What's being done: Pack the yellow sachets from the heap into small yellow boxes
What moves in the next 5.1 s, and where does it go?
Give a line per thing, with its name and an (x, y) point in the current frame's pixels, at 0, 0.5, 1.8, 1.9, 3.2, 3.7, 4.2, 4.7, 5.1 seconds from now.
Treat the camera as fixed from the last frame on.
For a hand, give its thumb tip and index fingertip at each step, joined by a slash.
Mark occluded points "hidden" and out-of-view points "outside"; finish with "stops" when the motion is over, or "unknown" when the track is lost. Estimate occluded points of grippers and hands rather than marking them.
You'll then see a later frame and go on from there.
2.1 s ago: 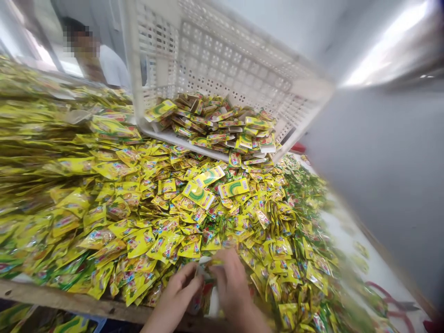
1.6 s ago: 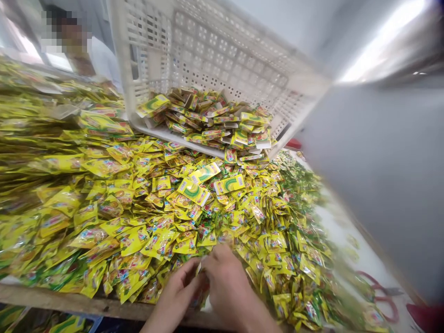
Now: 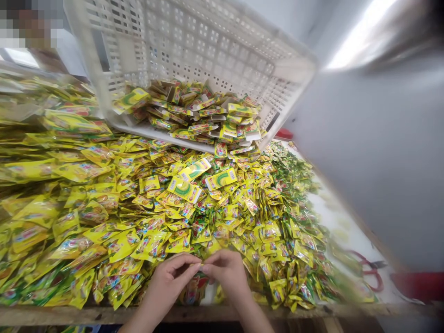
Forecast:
small yellow box: (184, 190) (184, 190) (184, 190) (184, 190) (206, 257) (200, 267) (198, 274) (202, 273) (201, 281)
bunch of yellow and green sachets: hidden hidden (217, 215) (203, 224) (222, 252) (213, 257) (210, 270) hidden hidden
left hand: (200, 265)/(203, 265) (194, 278)/(202, 274) unknown
right hand: (200, 267)/(205, 269) (201, 280)/(202, 279) (210, 219)/(210, 219) (201, 232)/(201, 219) (221, 255)/(213, 251) (222, 255)/(214, 250) (212, 259)/(206, 262) (195, 296)/(195, 282) (215, 267)/(216, 273)

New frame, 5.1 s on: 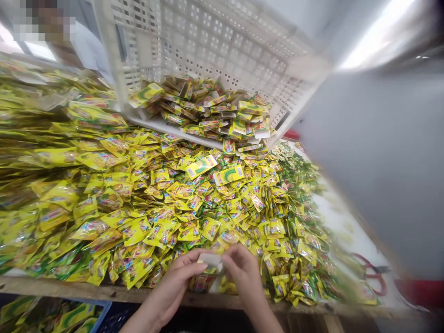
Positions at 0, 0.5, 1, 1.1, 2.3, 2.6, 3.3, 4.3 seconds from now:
bunch of yellow and green sachets: hidden hidden hidden hidden (226, 214) (232, 225) (249, 256) (220, 232)
left hand: (205, 264)/(213, 252) (206, 267)/(211, 254) (205, 253)/(207, 247) (205, 255)/(207, 252) unknown
right hand: (221, 256)/(222, 262) (210, 265)/(212, 264) (209, 254)/(210, 252) (208, 256)/(210, 254) (225, 220)/(226, 210) (253, 218)/(250, 209) (261, 256)/(259, 246) (223, 244)/(222, 230)

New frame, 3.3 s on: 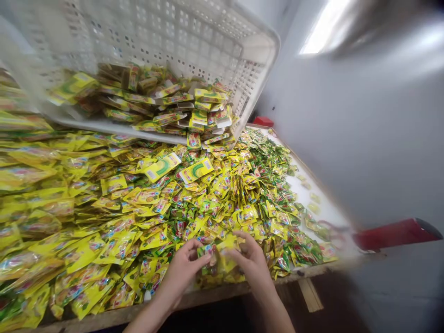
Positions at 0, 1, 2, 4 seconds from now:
small yellow box: (162, 166) (162, 166) (187, 243) (173, 275)
bunch of yellow and green sachets: (221, 250) (188, 233) hidden hidden
left hand: (211, 253)/(208, 252) (185, 242)/(190, 234) (190, 253)/(193, 243) (174, 267)/(179, 257)
right hand: (229, 248)/(230, 238) (191, 245)/(190, 230) (196, 235)/(193, 229) (179, 268)/(178, 265)

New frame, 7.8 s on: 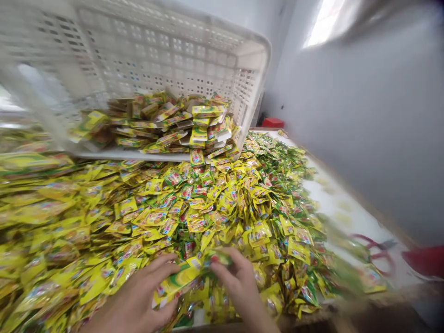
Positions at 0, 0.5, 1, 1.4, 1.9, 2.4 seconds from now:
small yellow box: (177, 281) (200, 290) (195, 302) (190, 305) (197, 312) (193, 303)
bunch of yellow and green sachets: (217, 260) (233, 266) hidden hidden hidden hidden
left hand: (175, 290)/(183, 270) (202, 297)/(201, 288) (199, 317)/(198, 309) (196, 318)/(201, 300) (185, 316)/(196, 304) (188, 300)/(193, 287)
right hand: (214, 266)/(213, 263) (229, 270)/(227, 263) (208, 312)/(199, 309) (197, 310)/(194, 314) (196, 313)/(201, 306) (193, 301)/(196, 293)

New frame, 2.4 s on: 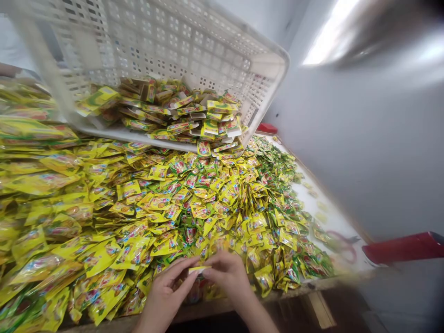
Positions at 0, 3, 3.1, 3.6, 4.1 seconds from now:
small yellow box: hidden (196, 294) (198, 286) (183, 271) (190, 276)
left hand: (197, 273)/(200, 262) (196, 305)/(195, 262) (201, 285)/(200, 252) (182, 266)/(182, 257) (187, 272)/(190, 260)
right hand: (203, 272)/(204, 267) (222, 288)/(206, 275) (213, 291)/(197, 270) (223, 267)/(222, 265) (220, 253)/(223, 244)

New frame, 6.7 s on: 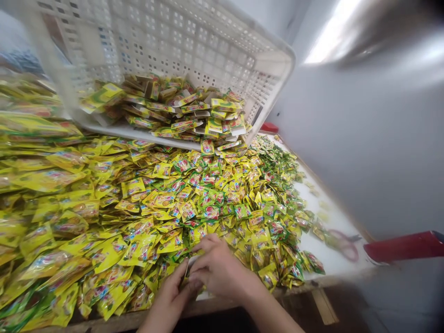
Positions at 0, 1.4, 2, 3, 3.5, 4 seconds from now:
green and red sachet: hidden hidden hidden (209, 212) (177, 203) hidden
left hand: (196, 278)/(198, 258) (181, 267)/(189, 259) (187, 264)/(189, 257) unknown
right hand: (190, 275)/(189, 279) (206, 265)/(205, 264) (196, 261)/(193, 260) (209, 209)/(210, 209) (189, 212)/(180, 209) unknown

